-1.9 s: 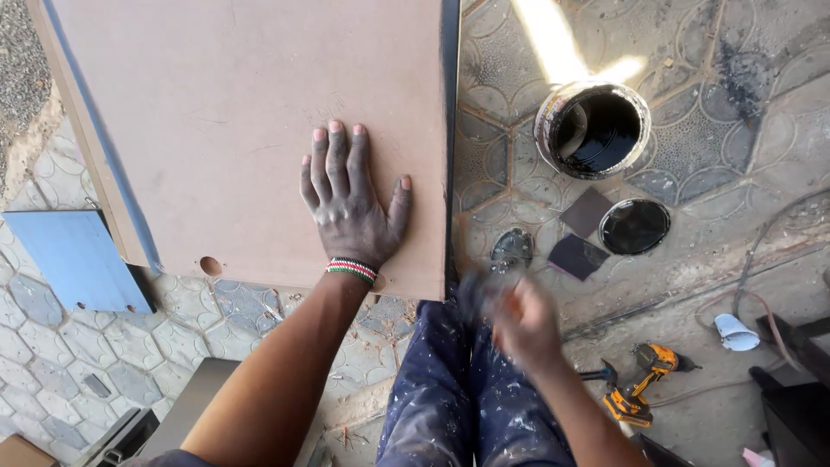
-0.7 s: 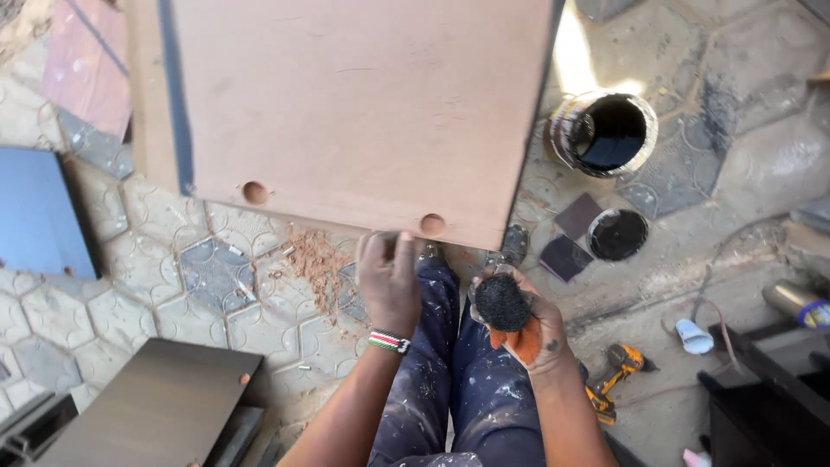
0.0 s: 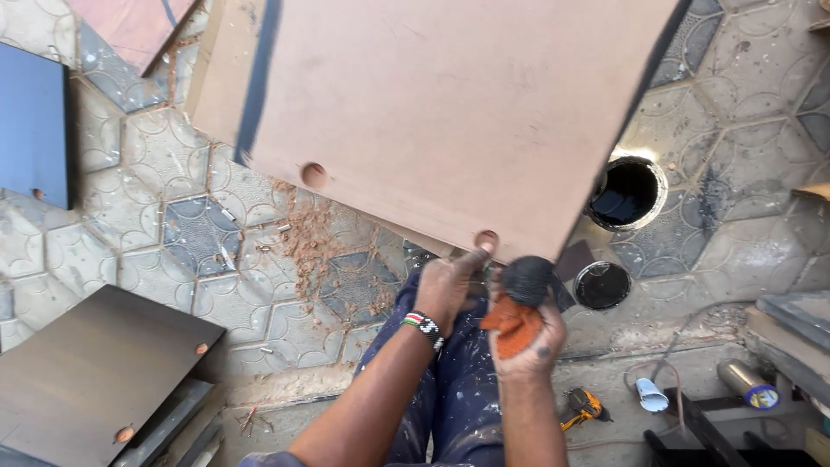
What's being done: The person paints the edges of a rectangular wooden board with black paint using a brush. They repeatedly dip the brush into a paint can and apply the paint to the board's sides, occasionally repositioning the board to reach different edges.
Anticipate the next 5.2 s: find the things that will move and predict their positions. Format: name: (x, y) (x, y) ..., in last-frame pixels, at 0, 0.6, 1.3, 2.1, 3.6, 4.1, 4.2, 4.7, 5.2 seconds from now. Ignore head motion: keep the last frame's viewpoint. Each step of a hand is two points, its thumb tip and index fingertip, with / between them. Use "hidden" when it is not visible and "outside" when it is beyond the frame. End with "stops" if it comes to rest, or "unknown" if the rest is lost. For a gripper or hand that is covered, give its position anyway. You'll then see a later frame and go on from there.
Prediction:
wooden board with two hinge holes: (447, 84) (502, 90) (442, 54) (449, 36) (485, 28) stops
black paint sponge with orange cloth: (523, 296) (574, 305) (680, 282) (652, 323) (617, 200) (601, 209) (610, 206) (602, 187) (632, 56)
left hand: (488, 257)/(479, 259) (500, 251)/(510, 244) (665, 216)/(643, 213) (618, 126)/(580, 121) (609, 222)/(588, 208) (604, 234)/(586, 219) (605, 235)/(588, 222) (678, 207)/(651, 231) (539, 11)/outside
right hand: (537, 286)/(535, 266) (594, 303)/(586, 275) (710, 282)/(692, 242) (682, 326)/(661, 315) (626, 187)/(627, 189) (606, 196)/(605, 203) (614, 195)/(620, 200) (612, 174)/(599, 174) (641, 52)/(631, 31)

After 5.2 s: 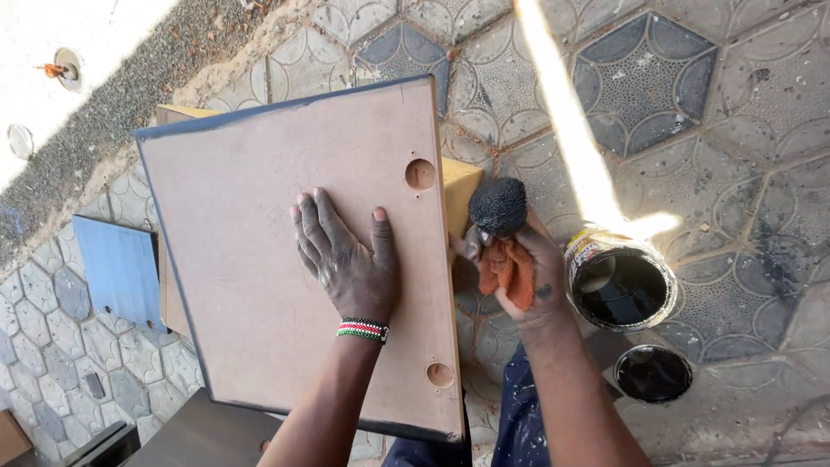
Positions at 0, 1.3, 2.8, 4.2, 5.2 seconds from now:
black paint sponge with orange cloth: (501, 224) (481, 72) (478, 218) (509, 109) (475, 298)
left hand: (381, 214)/(320, 193) (404, 236)/(341, 203) (402, 232)/(339, 198) (392, 232)/(336, 200) (393, 229)/(337, 196)
right hand: (506, 222)/(496, 197) (482, 62)/(496, 72) (490, 200)/(490, 190) (515, 99)/(502, 95) (479, 284)/(468, 285)

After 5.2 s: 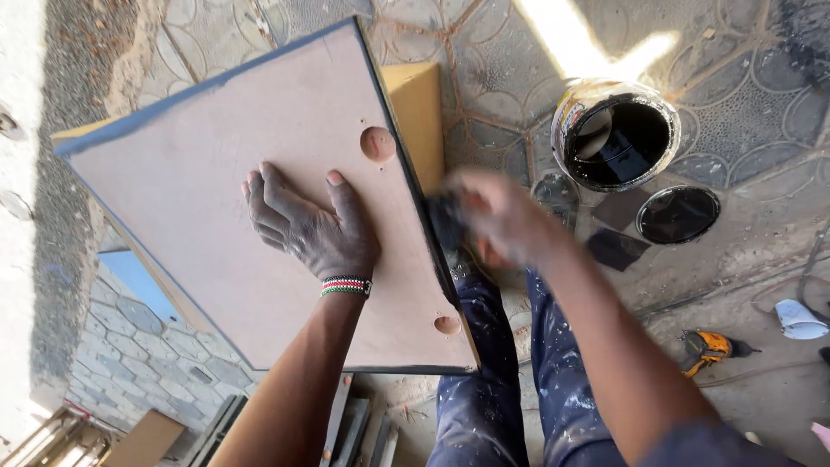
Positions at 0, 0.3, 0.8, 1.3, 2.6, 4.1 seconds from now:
black paint sponge with orange cloth: (451, 221) (416, 145) (485, 338) (428, 269) (611, 130) (547, 279)
left hand: (339, 183)/(268, 169) (349, 181)/(275, 164) (345, 175)/(278, 160) (356, 164)/(280, 154) (609, 281)/(595, 259) (565, 408)/(549, 419)
right hand: (449, 206)/(441, 209) (433, 130)/(432, 132) (477, 333)/(484, 332) (442, 268)/(456, 289) (615, 133)/(623, 132) (557, 269)/(543, 255)

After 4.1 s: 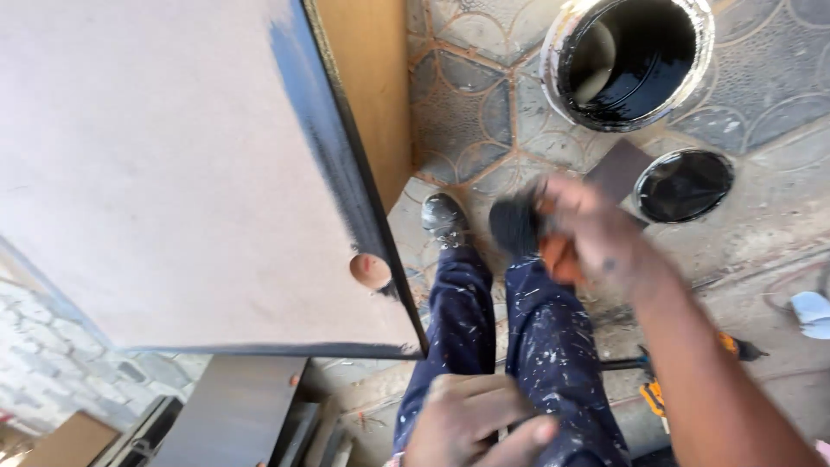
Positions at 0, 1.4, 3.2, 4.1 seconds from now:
black paint sponge with orange cloth: (527, 231) (438, 369) hidden (409, 243)
left hand: (550, 409)/(521, 427) (204, 97)/(191, 145) (234, 120)/(207, 142) (222, 112)/(195, 134)
right hand: (541, 214)/(522, 200) (442, 367)/(445, 372) unknown

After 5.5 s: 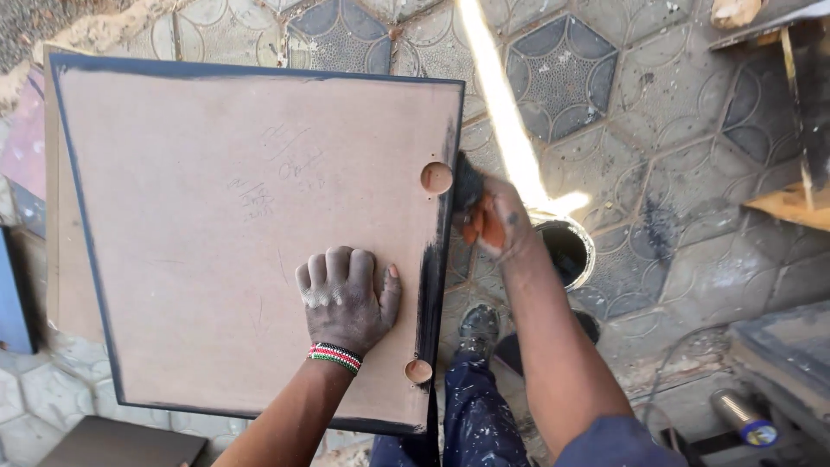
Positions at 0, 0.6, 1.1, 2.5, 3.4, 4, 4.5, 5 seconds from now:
wooden board with two hinge holes: (266, 246) (266, 246) (266, 246) (254, 241) (191, 218) (199, 210) (231, 219) (231, 219)
black paint sponge with orange cloth: (469, 195) (481, 174) (450, 425) (420, 157) (452, 378) (488, 408) (559, 347) (544, 243)
left hand: (390, 268)/(367, 271) (392, 260)/(367, 269) (386, 264)/(361, 269) (383, 395)/(356, 310) (349, 342)/(325, 290) (411, 254)/(431, 232) (488, 343)/(491, 328) (486, 337)/(490, 329)
right hand: (465, 175)/(452, 171) (478, 165)/(482, 159) (442, 423)/(448, 409) (401, 155)/(412, 127) (454, 374)/(458, 368) (501, 411)/(498, 401) (568, 336)/(575, 335) (550, 243)/(543, 248)

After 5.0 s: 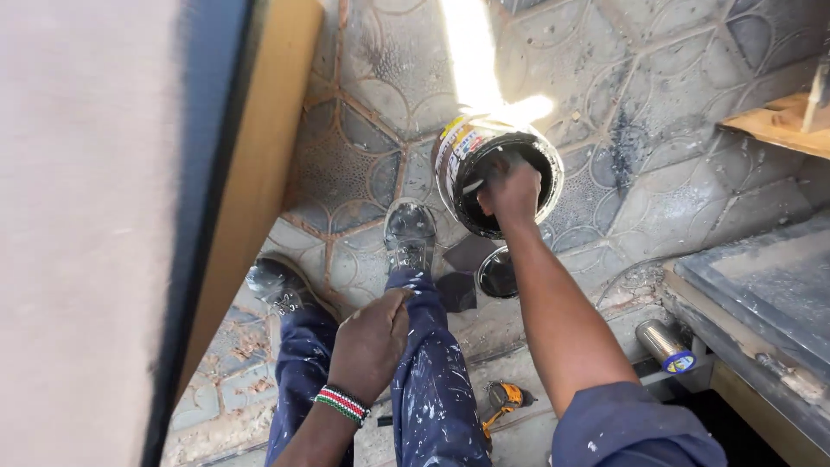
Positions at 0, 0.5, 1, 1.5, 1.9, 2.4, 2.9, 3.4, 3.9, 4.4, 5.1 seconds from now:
black paint sponge with orange cloth: (490, 173) (495, 195) (495, 206) (495, 215) (253, 302) outside outside (188, 205) hidden (183, 71) outside
left hand: (405, 311)/(410, 297) (427, 307)/(428, 292) (417, 315)/(418, 303) (422, 368)/(396, 393) outside outside outside outside outside outside outside
right hand: (498, 172)/(488, 179) (507, 181)/(493, 178) (498, 188)/(503, 197) (507, 185)/(502, 202) (235, 337)/(250, 270) (290, 22)/(328, 81) outside (196, 195)/(240, 239) outside (200, 77)/(299, 179) outside

